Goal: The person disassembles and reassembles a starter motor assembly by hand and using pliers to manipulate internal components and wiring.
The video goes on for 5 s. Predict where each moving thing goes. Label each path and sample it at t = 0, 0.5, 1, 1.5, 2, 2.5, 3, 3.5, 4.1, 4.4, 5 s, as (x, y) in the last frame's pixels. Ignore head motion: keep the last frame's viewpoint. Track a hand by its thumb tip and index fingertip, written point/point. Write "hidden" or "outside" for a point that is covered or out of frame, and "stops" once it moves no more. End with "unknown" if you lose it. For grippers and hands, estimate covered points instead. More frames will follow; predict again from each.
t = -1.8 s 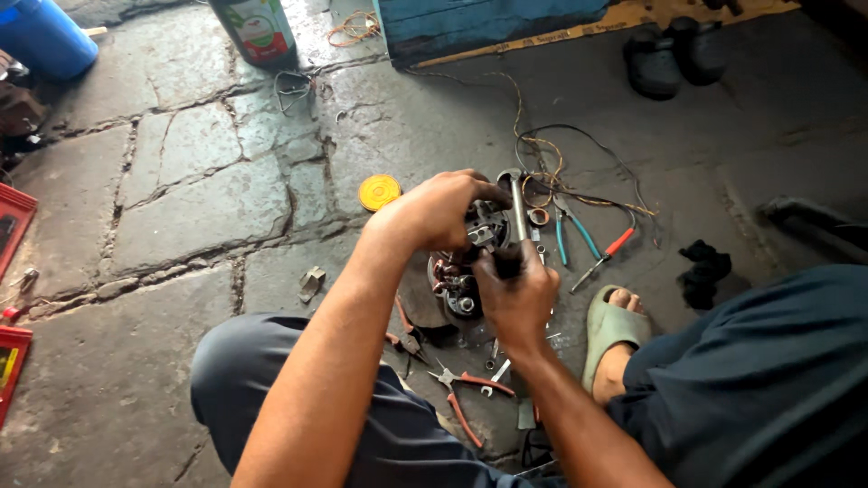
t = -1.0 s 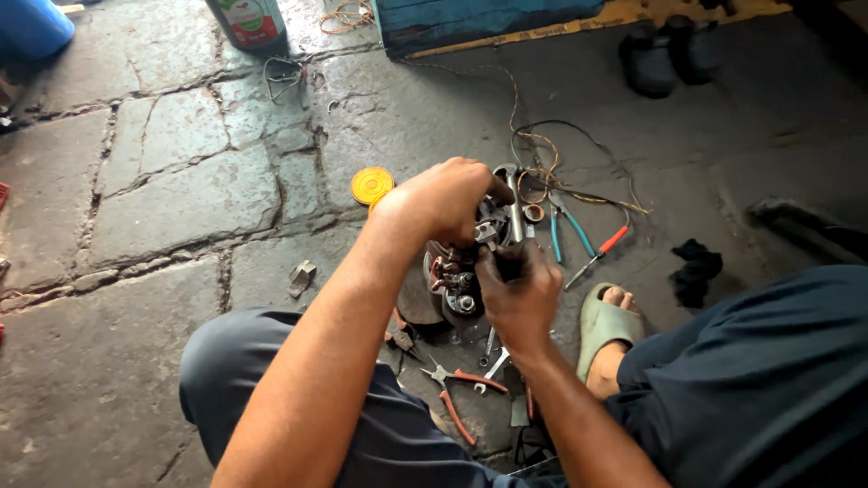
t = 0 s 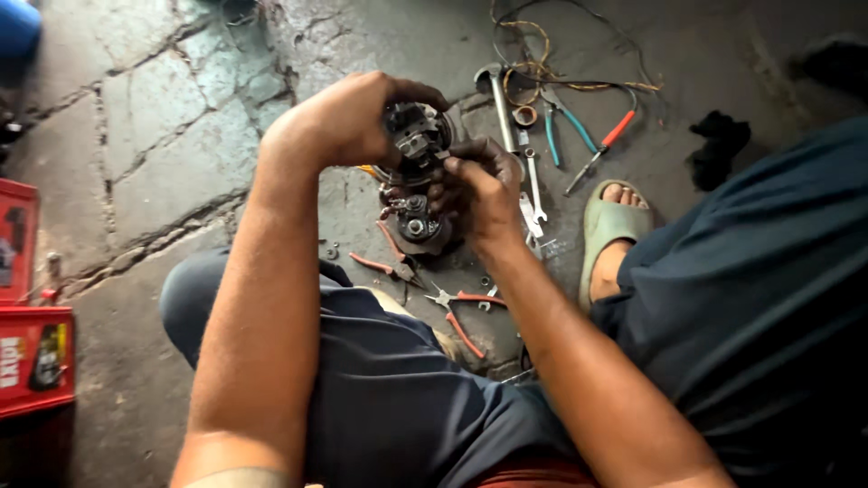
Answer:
starter motor body with solenoid: (418, 190) (416, 197) (417, 195) (423, 190) (425, 185) (414, 188) (405, 174) stops
round metal brush holder plate: (416, 134) (409, 143) (426, 139) (431, 136) (429, 132) (417, 126) (409, 113) (402, 87) (416, 109) (421, 115) (422, 116)
left hand: (390, 159)/(438, 102) (387, 165)/(433, 111) (394, 147)/(447, 103) (403, 141)/(451, 90) (395, 152)/(431, 62) (398, 151)/(421, 32) (414, 85)/(386, 56) (364, 65)/(368, 60) (405, 121)/(412, 137) (402, 128)/(416, 144) (399, 134)/(418, 153)
right hand: (454, 162)/(454, 156) (500, 166)/(496, 171) (443, 345)/(458, 305) (468, 343)/(469, 312) (470, 335)/(473, 316) (463, 319)/(474, 307) (417, 316)/(430, 303) (444, 73)/(432, 76) (434, 71)/(428, 72) (434, 80)/(428, 83) (439, 82)/(433, 81)

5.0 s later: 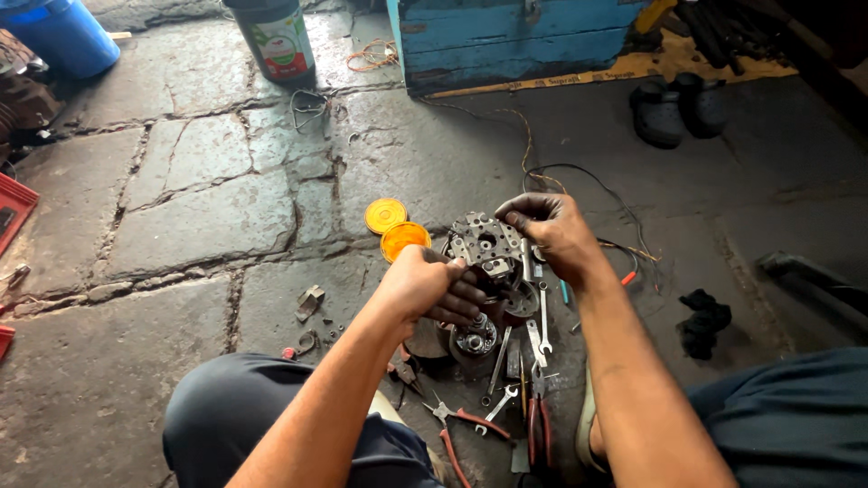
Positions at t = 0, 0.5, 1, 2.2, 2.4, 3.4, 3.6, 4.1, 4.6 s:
round metal brush holder plate: (484, 245) (486, 246) (487, 246) (489, 249) (488, 252) (494, 259) stops
left hand: (462, 259)/(472, 279) (465, 266)/(473, 286) (466, 265)/(473, 286) (462, 266)/(433, 274) (469, 261)/(460, 239) (460, 278)/(494, 256) stops
right hand: (505, 219)/(499, 216) (503, 219)/(496, 218) (503, 221)/(496, 219) (526, 217)/(520, 209) (566, 248)/(561, 242) (489, 296)/(503, 306) (488, 298)/(505, 301) (515, 294)/(512, 290) (518, 294)/(506, 292)

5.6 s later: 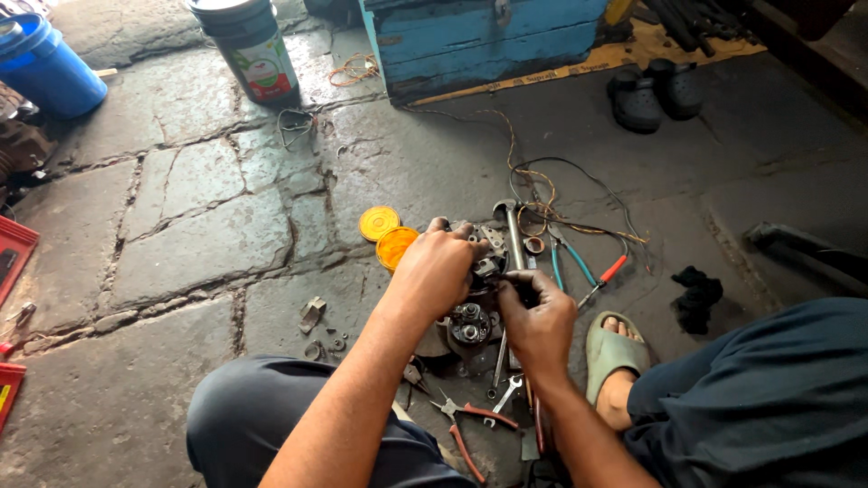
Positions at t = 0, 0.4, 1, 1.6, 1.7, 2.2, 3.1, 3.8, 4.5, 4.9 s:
left hand: (458, 271)/(484, 245) (458, 270)/(486, 242) (456, 270)/(482, 245) (458, 275)/(486, 244) (457, 277)/(486, 245) (461, 278)/(485, 246) (456, 279)/(482, 249) (458, 275)/(488, 245) (455, 260)/(447, 245) (442, 245)/(452, 238)
right hand: (502, 283)/(504, 277) (492, 288)/(497, 280) (486, 284)/(496, 287) (483, 282)/(493, 280) (484, 283)/(493, 278) (488, 288)/(499, 281) (494, 288)/(498, 283) (496, 281)/(502, 276) (505, 267)/(513, 242) (511, 272)/(518, 256)

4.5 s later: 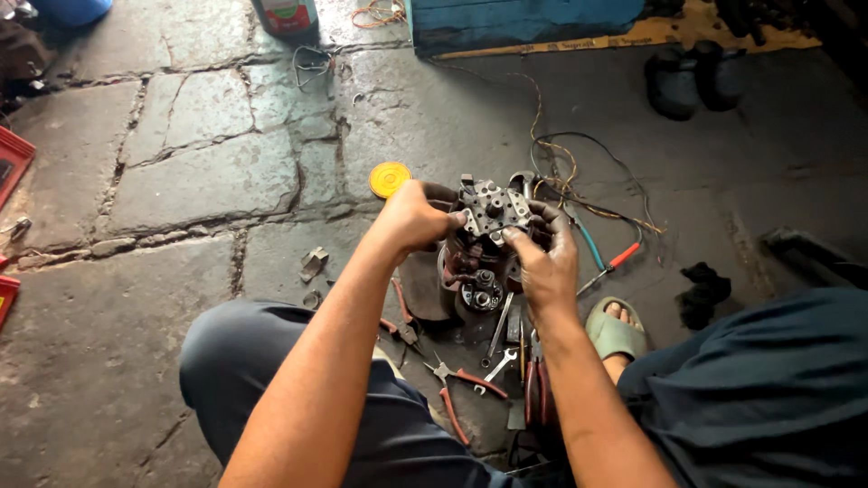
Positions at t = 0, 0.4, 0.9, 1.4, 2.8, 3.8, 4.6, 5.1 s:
starter motor body with solenoid: (479, 264) (482, 261) (479, 261) (475, 258) (471, 277) stops
left hand: (463, 220)/(456, 205) (451, 204)/(462, 199) (464, 181)/(483, 192) (410, 217)/(425, 222) (478, 261)/(499, 194) (468, 245)/(496, 214) (466, 248)/(495, 221) (460, 248)/(490, 222)
right hand: (512, 230)/(523, 207) (517, 237)/(526, 222) (447, 290)/(516, 243) (524, 262)/(527, 223) (499, 259)/(512, 245) (503, 260)/(507, 252) (484, 259)/(498, 263) (492, 255)/(504, 254)

